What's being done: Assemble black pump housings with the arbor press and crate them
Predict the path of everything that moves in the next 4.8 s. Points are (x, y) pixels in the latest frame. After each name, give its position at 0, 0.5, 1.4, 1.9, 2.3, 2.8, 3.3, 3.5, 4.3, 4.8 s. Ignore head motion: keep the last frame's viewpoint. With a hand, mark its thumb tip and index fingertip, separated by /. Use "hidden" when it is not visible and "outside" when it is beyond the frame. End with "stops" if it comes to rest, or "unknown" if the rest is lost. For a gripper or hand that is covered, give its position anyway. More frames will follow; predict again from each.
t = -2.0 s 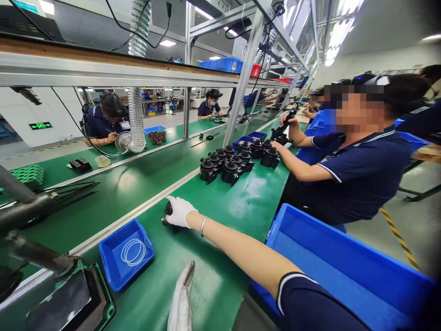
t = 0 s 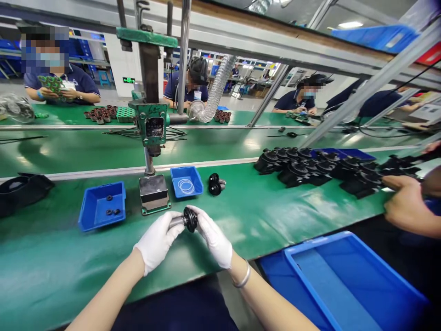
rotor with black impeller: (185, 220) (182, 227) (153, 237) (162, 221) (167, 217) (159, 222) (159, 227) (159, 227) (160, 221) (154, 219)
small black bushing: (116, 211) (116, 211) (116, 211) (118, 208) (123, 212) (132, 220) (136, 224) (138, 225) (133, 220) (135, 219)
left hand: (182, 225)/(184, 218) (177, 233)/(180, 224) (147, 235)/(143, 241) (117, 211)/(122, 206) (106, 208)/(108, 203) (127, 214)/(136, 216) (136, 216)/(139, 219) (138, 216)/(140, 222) (145, 234)/(135, 204) (134, 234)/(126, 200)
right hand: (199, 216)/(189, 207) (191, 234)/(187, 216) (168, 245)/(160, 237) (173, 227)/(169, 216) (177, 222)/(175, 212) (172, 232)/(171, 221) (173, 238)/(167, 235) (173, 237)/(168, 237) (175, 236)/(175, 221) (166, 228)/(165, 218)

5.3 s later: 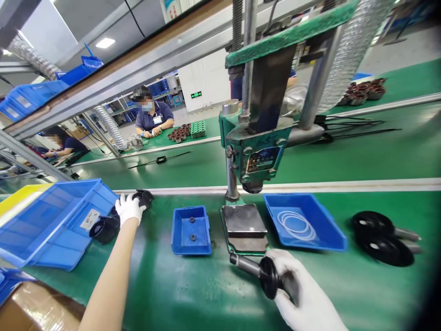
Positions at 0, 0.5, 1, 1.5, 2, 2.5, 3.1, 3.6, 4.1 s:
rotor with black impeller: (260, 272) (259, 271) (274, 273) outside outside outside outside (283, 314) (283, 316)
small black bushing: (234, 258) (234, 257) (246, 257) (327, 305) outside hidden hidden hidden hidden
black pump housing body: (142, 200) (141, 218) (183, 314) outside outside outside outside (282, 326) (285, 330)
left hand: (143, 205)/(140, 203) (144, 224)/(140, 220) (182, 322)/(191, 290) outside (217, 295)/(229, 289) outside outside (254, 278)/(252, 258) outside/(252, 265)
right hand: (279, 288)/(274, 274) (272, 283)/(275, 273) (291, 287)/(296, 274) outside outside outside outside outside/(269, 298) outside/(257, 292)

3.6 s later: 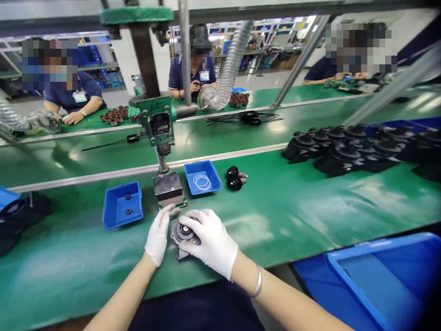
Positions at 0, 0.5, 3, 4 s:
left hand: (172, 216)/(174, 207) (194, 249)/(171, 209) (154, 237)/(150, 220) (194, 243)/(173, 209)
right hand: (183, 245)/(179, 223) (187, 254)/(173, 224) (188, 253)/(176, 237) (220, 209)/(207, 208)

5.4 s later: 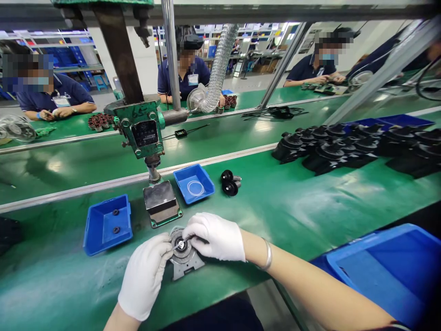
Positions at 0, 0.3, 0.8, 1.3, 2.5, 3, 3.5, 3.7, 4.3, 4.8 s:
black pump housing body: (184, 254) (183, 257) (183, 257) (182, 258) (175, 253) (175, 252) (175, 250) (175, 250) (180, 253) (183, 252)
black pump cover with spout: hidden hidden hidden hidden hidden outside (268, 245) (239, 241) (209, 237) (204, 229)
left hand: (168, 253)/(171, 248) (166, 254)/(170, 250) (163, 257)/(171, 247) (161, 275)/(178, 271) (189, 268)/(173, 232) unknown
right hand: (191, 242)/(184, 238) (191, 268)/(187, 243) (191, 262)/(185, 243) (191, 281)/(196, 266) (430, 258)/(385, 251) outside (275, 242)/(258, 230) (239, 231)/(227, 233) (206, 244)/(209, 218) (201, 224)/(196, 214)

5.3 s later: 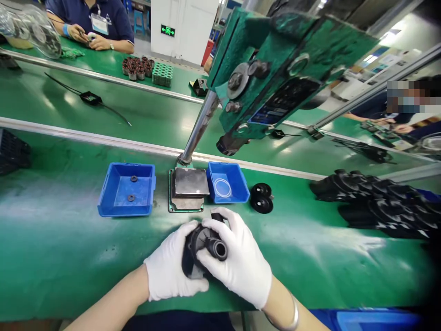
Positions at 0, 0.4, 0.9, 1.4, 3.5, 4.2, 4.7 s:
black pump housing body: (192, 258) (192, 259) (195, 265) (205, 268) (202, 173) (182, 255) (180, 253)
black pump cover with spout: (209, 247) (208, 247) (209, 248) (209, 247) (209, 158) (187, 242) (184, 241)
left hand: (202, 282)/(202, 226) (202, 281)/(200, 224) (202, 276)/(209, 228) (208, 269)/(209, 225) (211, 194)/(199, 146) (170, 267)/(180, 220) (173, 279)/(176, 215)
right hand: (203, 248)/(205, 224) (201, 248)/(204, 223) (200, 247)/(202, 223) (252, 235)/(245, 195) unknown

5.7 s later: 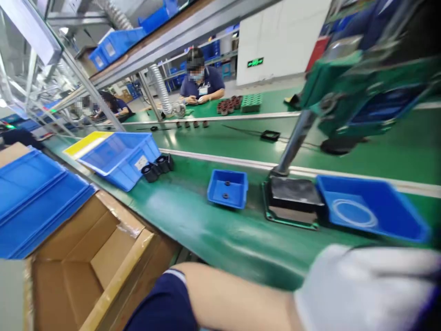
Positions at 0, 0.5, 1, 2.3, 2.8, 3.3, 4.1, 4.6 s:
black pump housing body: (364, 284) (440, 313) hidden hidden hidden hidden hidden hidden
black pump cover with spout: (372, 270) outside hidden hidden hidden hidden hidden hidden
rotor with black impeller: outside outside outside outside (357, 269) (344, 273) (339, 280) (332, 277)

